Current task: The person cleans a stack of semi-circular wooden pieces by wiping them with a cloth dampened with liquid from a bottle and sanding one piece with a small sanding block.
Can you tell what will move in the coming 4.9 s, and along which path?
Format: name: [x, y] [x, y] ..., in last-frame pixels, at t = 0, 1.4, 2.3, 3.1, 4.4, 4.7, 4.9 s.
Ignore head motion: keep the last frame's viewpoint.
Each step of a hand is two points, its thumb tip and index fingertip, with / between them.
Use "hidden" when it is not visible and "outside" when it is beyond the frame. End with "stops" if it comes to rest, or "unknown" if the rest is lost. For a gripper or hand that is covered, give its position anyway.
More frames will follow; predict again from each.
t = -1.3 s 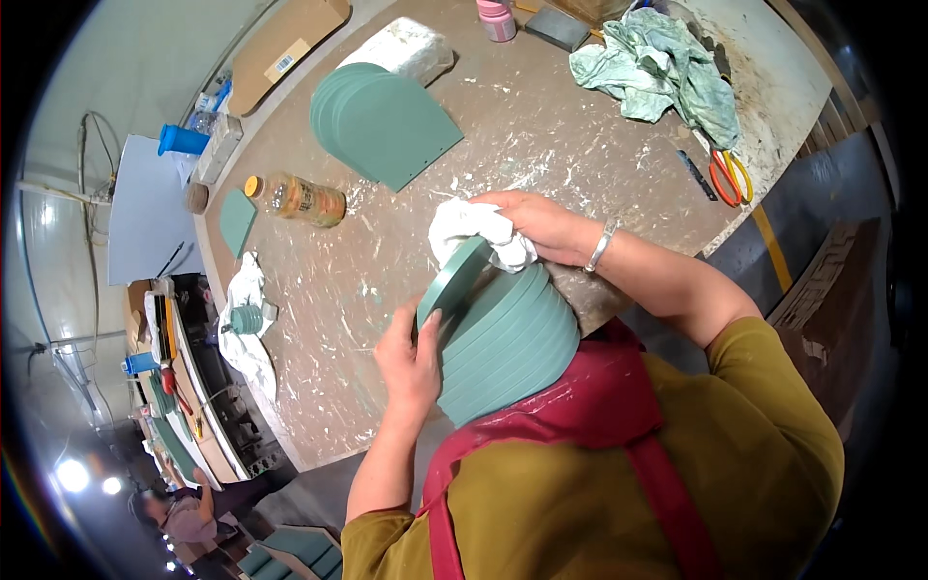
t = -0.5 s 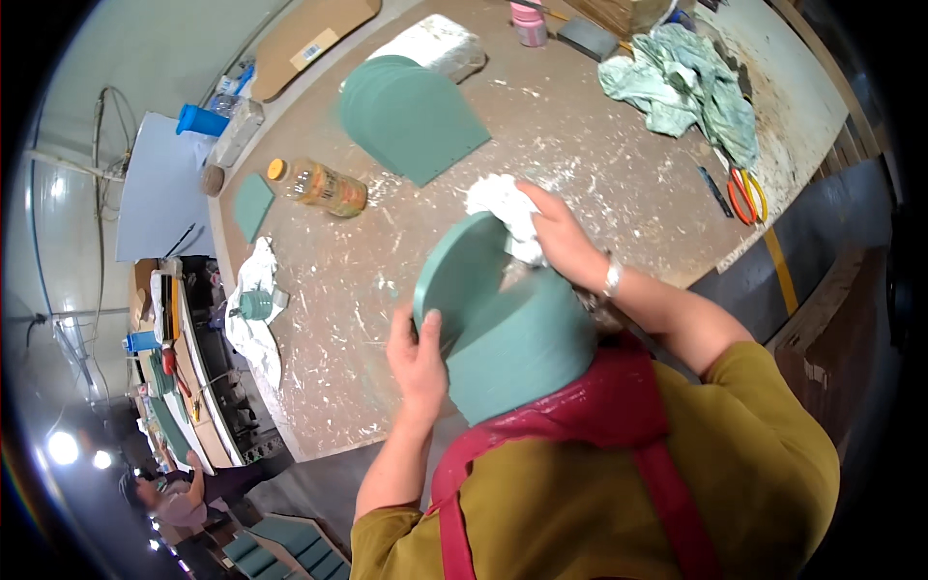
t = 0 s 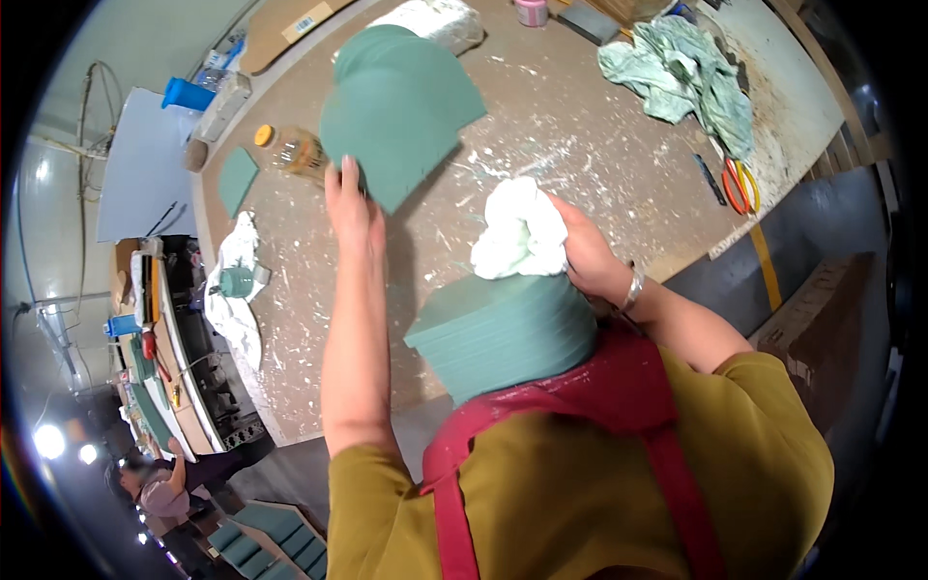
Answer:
white wiping cloth: [519, 231] [484, 248] [448, 256] [529, 218] [459, 184] [497, 177] [453, 202]
green arched wooden piece: [386, 138] [418, 112] stops
green arched wooden piece: hidden [436, 263] [408, 264] [456, 246] [424, 235] [338, 259] [334, 251]
left hand: [345, 158]/[350, 148] [429, 270]/[427, 258] [415, 266]/[413, 255] [417, 267]/[413, 251] [416, 262]/[414, 248] [298, 257]/[324, 221] [307, 230]/[328, 206]
right hand: [534, 212]/[508, 197] [505, 246]/[466, 240] [474, 249]/[433, 247] [539, 222]/[518, 186] [465, 209]/[445, 193] [512, 158]/[491, 149] [480, 214]/[448, 168]

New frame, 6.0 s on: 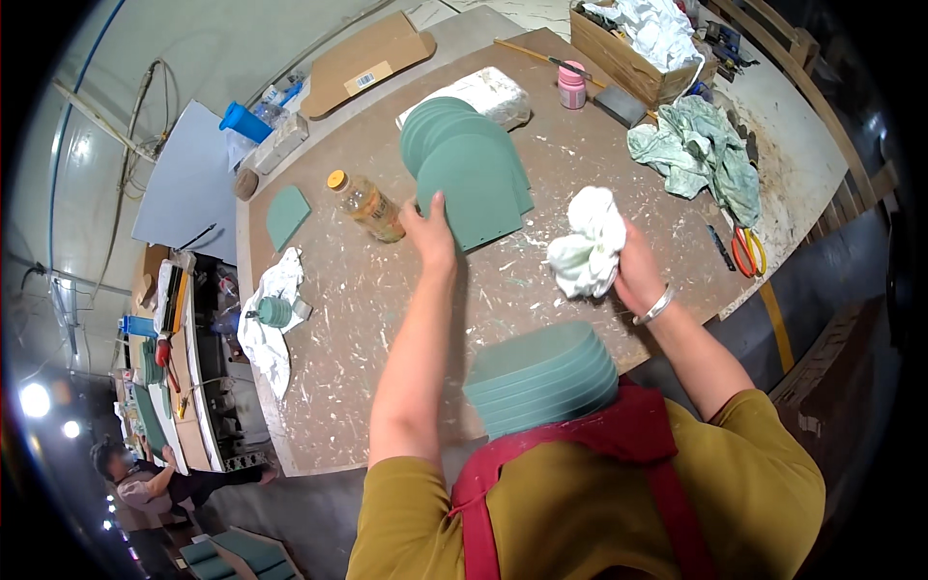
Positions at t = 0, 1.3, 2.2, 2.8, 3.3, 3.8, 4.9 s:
white wiping cloth: [587, 244] [541, 333] [530, 262] [462, 343] [468, 314] [512, 297] [516, 292]
green arched wooden piece: hidden [497, 358] [473, 315] hidden hidden [457, 323] [417, 315]
left hand: [437, 197]/[418, 198] [501, 381]/[503, 351] [430, 352]/[433, 333] [480, 337]/[473, 319] [470, 319]/[466, 303] [430, 346]/[420, 335] [357, 327]/[366, 298]
right hand: [606, 222]/[589, 215] [557, 331]/[534, 305] [530, 244]/[512, 242] [478, 345]/[457, 322] [477, 318]/[471, 298] [503, 274]/[488, 281] [531, 289]/[507, 260]

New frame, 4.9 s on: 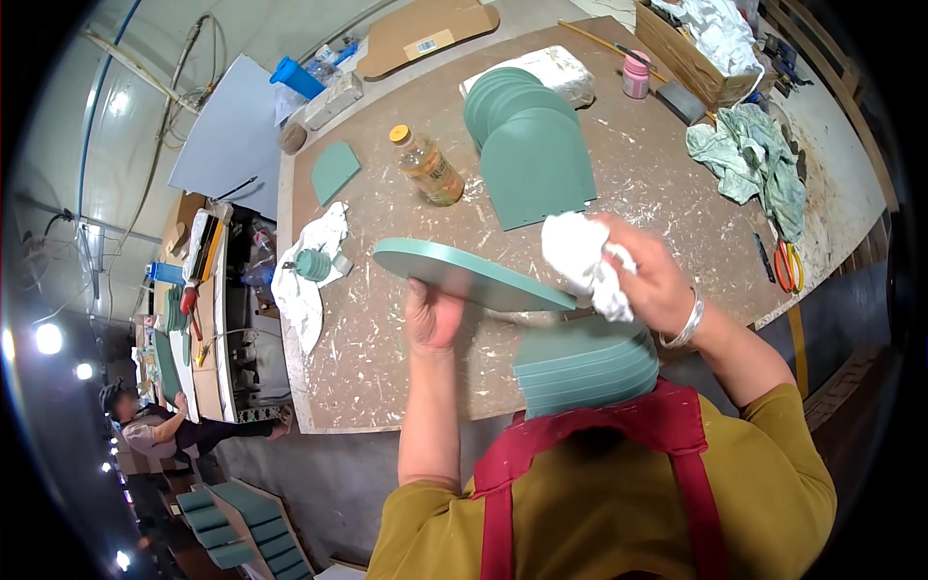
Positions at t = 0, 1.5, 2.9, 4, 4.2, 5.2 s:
white wiping cloth: [584, 261] [485, 234] [672, 250] [633, 298] [637, 257] [628, 273]
green arched wooden piece: [471, 277] [537, 306] [535, 177] [549, 197] stops
left hand: [408, 282]/[421, 254] [478, 211]/[492, 204] [466, 162]/[475, 171] [557, 321]/[554, 306] [555, 304]/[540, 295] [560, 329]/[553, 311]
right hand: [600, 260]/[578, 228] [496, 225]/[470, 203] [699, 215]/[680, 202] [644, 291]/[633, 272] [645, 253]/[631, 234] [631, 269]/[617, 255]

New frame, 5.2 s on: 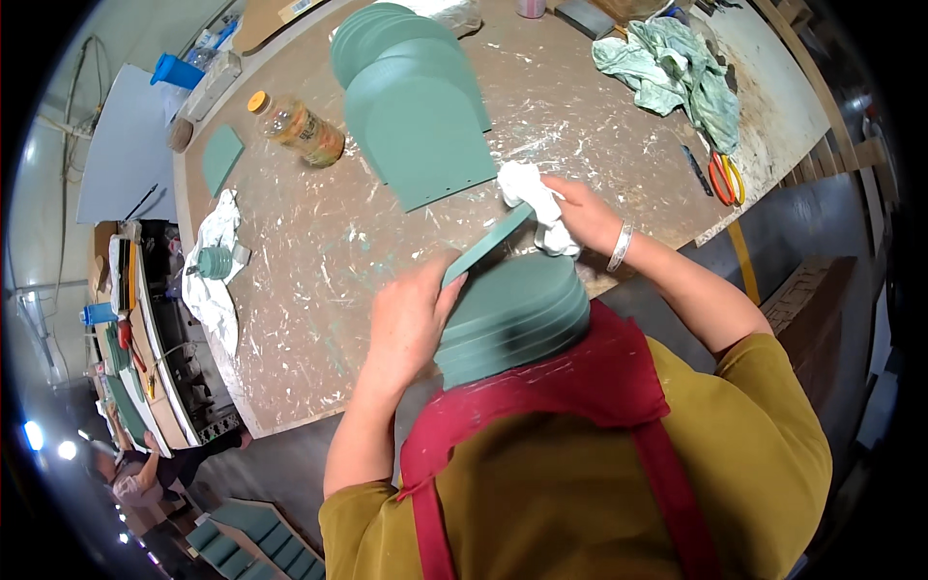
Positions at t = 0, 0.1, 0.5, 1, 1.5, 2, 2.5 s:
white wiping cloth: [536, 203] [524, 188] [473, 229] [495, 192] [550, 201] [472, 211] [434, 218]
green arched wooden piece: [489, 244] [488, 252] [462, 265] [466, 241] [476, 234] [463, 254] hidden
left hand: [462, 279]/[452, 260] [464, 285]/[454, 263] [462, 277]/[450, 261] [452, 276]/[438, 263] [455, 276]/[442, 262] [455, 285]/[444, 268] [419, 271]/[413, 242]
right hand: [539, 198]/[520, 184] [537, 190]/[517, 175] [491, 232]/[469, 211] [520, 184]/[504, 170] [560, 191]/[558, 179] [493, 197]/[487, 185] [436, 206]/[430, 200]

